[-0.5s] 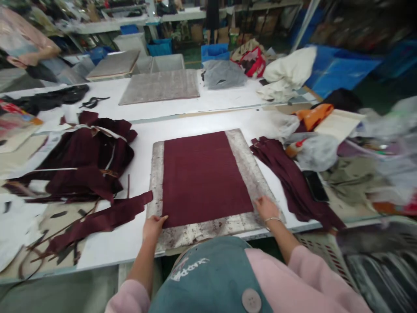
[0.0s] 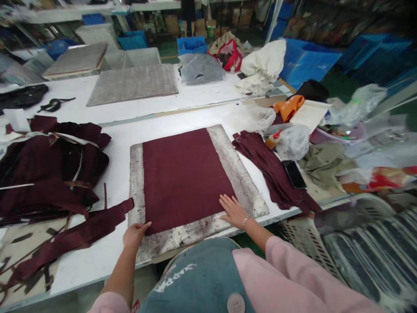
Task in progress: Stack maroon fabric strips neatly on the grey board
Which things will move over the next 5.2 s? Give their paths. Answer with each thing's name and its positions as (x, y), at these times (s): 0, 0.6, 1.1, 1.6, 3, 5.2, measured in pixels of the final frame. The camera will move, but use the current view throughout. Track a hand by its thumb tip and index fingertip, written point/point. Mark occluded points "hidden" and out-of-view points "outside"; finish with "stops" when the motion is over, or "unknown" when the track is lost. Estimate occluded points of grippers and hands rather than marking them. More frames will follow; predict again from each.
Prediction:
maroon fabric strip: (77, 236) (77, 236) (77, 236) (68, 241) (154, 236) (208, 211)
left hand: (151, 221)/(145, 231) (178, 225)/(167, 214) (125, 228)/(132, 229) (86, 233)/(89, 241) (94, 242)/(92, 242) (70, 212)/(78, 200)
right hand: (221, 218)/(218, 203) (231, 214)/(228, 200) unknown

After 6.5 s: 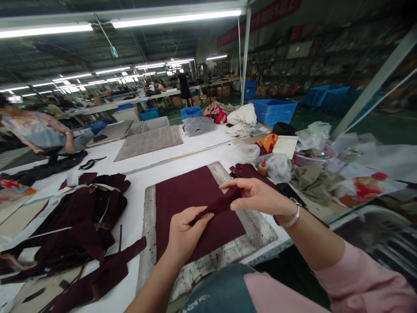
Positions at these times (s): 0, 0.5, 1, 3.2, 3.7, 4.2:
maroon fabric strip: (215, 207) (222, 218) (219, 222) (206, 235) (193, 253) (202, 254)
left hand: (210, 218)/(212, 213) (201, 231)/(207, 222) (209, 238)/(207, 239) (129, 280)/(126, 277) outside (128, 299)/(127, 297)
right hand: (232, 206)/(223, 194) (250, 220)/(242, 226) (238, 203)/(236, 205) unknown

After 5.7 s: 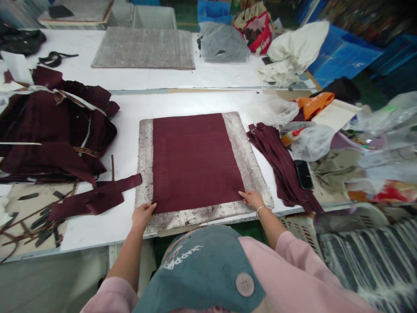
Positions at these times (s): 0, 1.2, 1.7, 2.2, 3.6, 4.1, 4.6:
maroon fabric strip: (199, 201) (204, 201) (199, 200) (198, 199) (207, 201) hidden hidden
left hand: (157, 204)/(153, 210) (143, 209)/(140, 207) (156, 204)/(152, 211) (156, 203)/(149, 202) (165, 213)/(158, 202) (110, 208)/(110, 206) (95, 205)/(100, 213)

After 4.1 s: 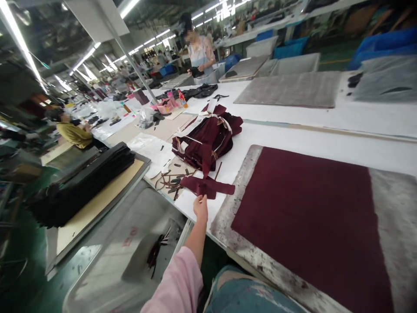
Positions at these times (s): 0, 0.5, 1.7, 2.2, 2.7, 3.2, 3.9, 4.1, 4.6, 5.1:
maroon fabric strip: (205, 186) (203, 188) (210, 190) (216, 193) (221, 202) (230, 205) (261, 251) (254, 251) (272, 268) (270, 266)
left hand: (211, 199)/(210, 196) (204, 190)/(203, 197) (206, 196)/(210, 201) (207, 199)/(206, 198) (203, 184)/(206, 184) (195, 179)/(196, 178) (211, 205)/(210, 209) (213, 213)/(210, 213) (207, 194)/(204, 197) (215, 192)/(209, 179)

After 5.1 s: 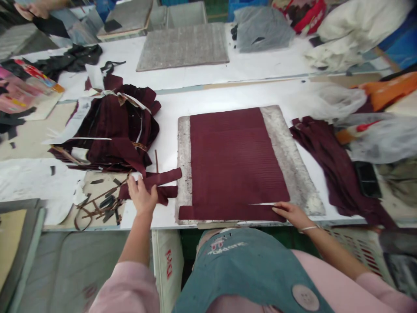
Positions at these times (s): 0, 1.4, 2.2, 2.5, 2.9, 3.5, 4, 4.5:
maroon fabric strip: (231, 212) (243, 203) (240, 200) (244, 200) (243, 200) (238, 200) (243, 201) (245, 198)
left hand: (160, 187)/(145, 177) (207, 202)/(203, 202) (199, 197)/(195, 200) (197, 198)/(194, 197) (197, 197)/(195, 199) (197, 197)/(194, 200) (193, 198)/(187, 193) (215, 210)/(210, 197)
right hand: (274, 209)/(273, 209) (292, 195)/(294, 201) (287, 192)/(289, 197) (286, 193)/(288, 199) (285, 193)/(288, 199) (286, 192)/(288, 198) (286, 192)/(293, 198) (284, 193)/(292, 202)

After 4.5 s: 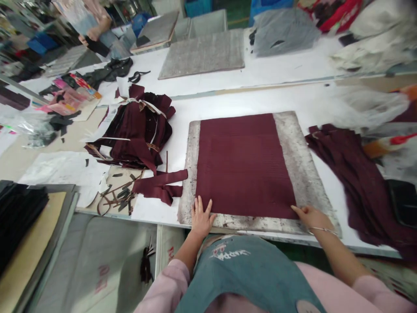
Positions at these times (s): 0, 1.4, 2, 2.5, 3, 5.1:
maroon fabric strip: (162, 191) (162, 195) (146, 204) (174, 196) (194, 210) (244, 212)
left hand: (214, 216)/(210, 202) (161, 200)/(166, 205) (138, 209)/(139, 200) (167, 203)/(166, 196) (159, 197)/(159, 189) (197, 207)/(194, 206)
right hand: (291, 207)/(299, 218) (287, 216)/(284, 203) (203, 202)/(199, 184) (184, 220)/(178, 191) (216, 222)/(219, 223) (287, 212)/(294, 222)

